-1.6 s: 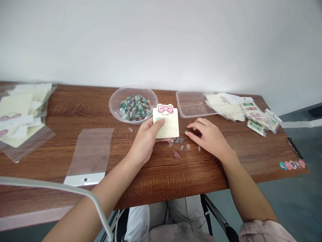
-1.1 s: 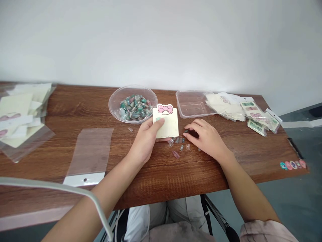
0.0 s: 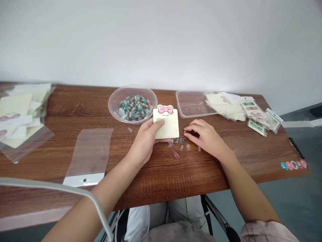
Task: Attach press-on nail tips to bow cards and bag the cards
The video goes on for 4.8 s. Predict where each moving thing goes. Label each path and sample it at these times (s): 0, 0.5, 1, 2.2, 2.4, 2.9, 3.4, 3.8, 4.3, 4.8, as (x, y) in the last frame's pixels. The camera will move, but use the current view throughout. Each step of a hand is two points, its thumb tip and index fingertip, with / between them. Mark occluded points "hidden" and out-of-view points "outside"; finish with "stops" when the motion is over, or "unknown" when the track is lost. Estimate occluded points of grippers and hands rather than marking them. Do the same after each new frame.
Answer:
cream card with pink bow: (166, 123) (167, 123) (169, 125) (180, 135) (180, 135) (180, 136) (172, 130) (167, 125) stops
dark green patterned nail tip: (185, 131) (185, 131) (191, 125) (180, 135) (180, 135) (180, 135) hidden hidden hidden hidden
left hand: (167, 119)/(170, 116) (167, 120)/(170, 116) (168, 121)/(172, 119) (183, 139)/(185, 135) (184, 138)/(186, 134) (186, 134)/(186, 135) (181, 128)/(179, 127) (175, 123)/(173, 120) stops
right hand: (186, 133)/(184, 132) (186, 132)/(184, 133) (194, 128)/(189, 127) (183, 136)/(181, 136) (182, 136)/(180, 135) (182, 137)/(179, 134) (199, 128)/(193, 129) (185, 143)/(184, 144) (182, 147)/(182, 148) (183, 147)/(182, 151)

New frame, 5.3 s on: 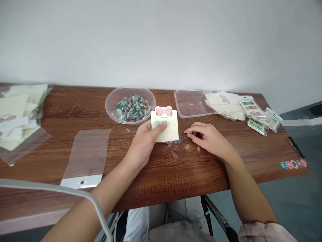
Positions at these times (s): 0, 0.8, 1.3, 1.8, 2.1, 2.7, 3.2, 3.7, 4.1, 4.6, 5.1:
cream card with pink bow: (165, 125) (165, 125) (165, 125) (165, 125) (165, 125) (166, 126) (169, 128) (176, 133) stops
dark green patterned nail tip: hidden hidden hidden hidden hidden (166, 125) (169, 126) (176, 133) (177, 133) (177, 134) hidden
pale green nail tip: hidden hidden hidden hidden (188, 134) (188, 134) (191, 131) (181, 134) (180, 133) stops
left hand: (173, 123)/(171, 119) (172, 122)/(170, 119) (172, 122)/(171, 118) (172, 121)/(170, 118) (173, 123)/(171, 120) (171, 121)/(171, 120) (169, 122)/(171, 121) (179, 129)/(181, 128) (179, 129)/(183, 129) (178, 130)/(182, 131) (186, 137)/(184, 132)
right hand: (190, 135)/(184, 135) (191, 135)/(190, 136) (191, 136)/(192, 138) (193, 139)/(193, 143) (193, 133)/(190, 135) (191, 135)/(188, 135) (192, 133)/(190, 132) (184, 136)/(181, 136) (183, 135)/(180, 136) stops

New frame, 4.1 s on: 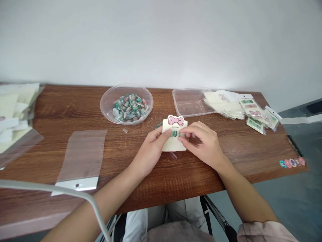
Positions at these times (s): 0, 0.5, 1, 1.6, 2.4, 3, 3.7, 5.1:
cream card with pink bow: (175, 134) (175, 134) (174, 135) (158, 125) (154, 120) (153, 120) (153, 120) (158, 124)
left hand: (177, 130)/(181, 129) (176, 130)/(181, 131) (184, 138)/(183, 132) (168, 125)/(164, 117) (164, 119)/(160, 116) (162, 118)/(158, 116) (162, 117)/(159, 115) (167, 122)/(163, 118)
right hand: (182, 135)/(179, 136) (181, 136)/(179, 137) (179, 137)/(179, 138) (183, 134)/(181, 134) (172, 139)/(168, 138) (173, 137)/(170, 139) (187, 130)/(184, 126) (186, 132)/(182, 129)

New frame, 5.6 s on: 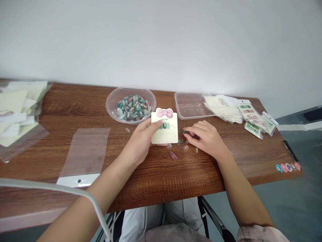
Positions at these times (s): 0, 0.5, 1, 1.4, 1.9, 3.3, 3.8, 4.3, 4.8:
cream card with pink bow: (165, 127) (172, 133) (173, 135) (173, 135) (172, 134) (169, 132) (171, 131) (175, 134) (177, 136)
dark green patterned nail tip: (165, 125) (172, 133) (173, 134) (173, 135) (173, 134) (169, 130) (171, 128) (175, 133) (178, 135)
pale green nail tip: (168, 126) (175, 133) (177, 134) (176, 135) (176, 134) (172, 130) (174, 127) (178, 133) hidden
small dark green nail tip: (184, 132) (182, 136) (180, 136) (179, 135) (178, 135) (176, 130) (177, 127) (181, 132) hidden
gray-green nail tip: hidden hidden hidden hidden hidden (204, 130) (204, 130) (185, 141) (173, 144)
left hand: (165, 120)/(168, 118) (175, 127)/(178, 128) (176, 129)/(179, 130) (176, 129)/(179, 130) (175, 129)/(178, 127) (165, 122)/(173, 121) (165, 124)/(173, 119) (173, 126)/(178, 125) (178, 129)/(183, 130)
right hand: (187, 133)/(183, 133) (184, 137)/(180, 137) (182, 138)/(178, 137) (181, 138)/(177, 136) (180, 137)/(177, 136) (206, 133)/(204, 131) (205, 133)/(205, 133) (186, 143)/(183, 141) (177, 145)/(176, 146)

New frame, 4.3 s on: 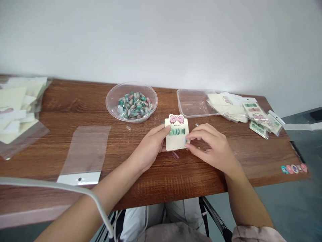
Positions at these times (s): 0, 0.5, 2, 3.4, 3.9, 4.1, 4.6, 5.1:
cream card with pink bow: (177, 133) (179, 136) (181, 136) (164, 117) (159, 112) (159, 113) (160, 115) (160, 116)
dark green patterned nail tip: (178, 132) (180, 134) (182, 135) (164, 115) (158, 110) (158, 111) (159, 112) (160, 114)
pale green nail tip: (181, 132) hidden hidden (167, 114) (162, 110) (162, 110) (163, 112) (164, 113)
small dark green nail tip: (184, 131) hidden hidden (171, 113) (166, 108) (166, 109) (167, 110) (168, 112)
gray-green nail tip: (188, 141) (176, 144) hidden hidden hidden hidden hidden hidden
left hand: (175, 125)/(180, 124) (180, 128)/(185, 130) (191, 145)/(189, 138) (168, 123)/(167, 109) (164, 120)/(163, 106) (164, 120)/(163, 103) (165, 121)/(163, 102) (165, 121)/(164, 105)
right hand: (189, 143)/(186, 141) (179, 145)/(178, 145) (178, 144)/(178, 144) (183, 143)/(183, 143) (186, 134)/(186, 138) (188, 131)/(186, 135) (186, 133)/(191, 137) (186, 132)/(182, 132)

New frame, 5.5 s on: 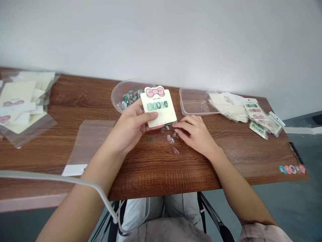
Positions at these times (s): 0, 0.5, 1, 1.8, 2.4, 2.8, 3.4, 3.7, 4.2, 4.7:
cream card with pink bow: (158, 108) (159, 108) (158, 108) (158, 107) (159, 107) (158, 107) (160, 108) (159, 108) (164, 111) (172, 119)
dark green patterned nail tip: (158, 106) (158, 106) (158, 105) (158, 105) (159, 106) (158, 106) (160, 107) (159, 106) (164, 110) (173, 118)
pale green nail tip: (162, 105) (162, 105) (161, 105) (162, 105) (162, 105) (162, 105) (163, 106) (163, 106) (167, 110) (176, 118)
small dark green nail tip: (166, 104) (165, 105) (165, 104) (165, 105) (165, 105) (165, 105) (167, 106) (166, 106) (171, 109) (179, 118)
shiny pale nail tip: hidden hidden hidden hidden (166, 129) (166, 129) (167, 130) (175, 130) (185, 119) (171, 128)
left hand: (163, 113)/(162, 98) (163, 114)/(161, 99) (162, 113)/(160, 99) (161, 112)/(160, 97) (162, 112)/(161, 98) (162, 113)/(161, 98) (164, 114)/(162, 99) (161, 109)/(161, 99) (166, 114)/(166, 102) (174, 122)/(175, 111)
right hand: (178, 128)/(174, 129) (170, 129)/(168, 129) (170, 129)/(167, 128) (169, 128)/(165, 127) (173, 127)/(168, 125) (173, 123)/(167, 123) (169, 132)/(167, 131) (177, 130)/(174, 130) (187, 122)/(185, 120) (174, 129)/(172, 129)

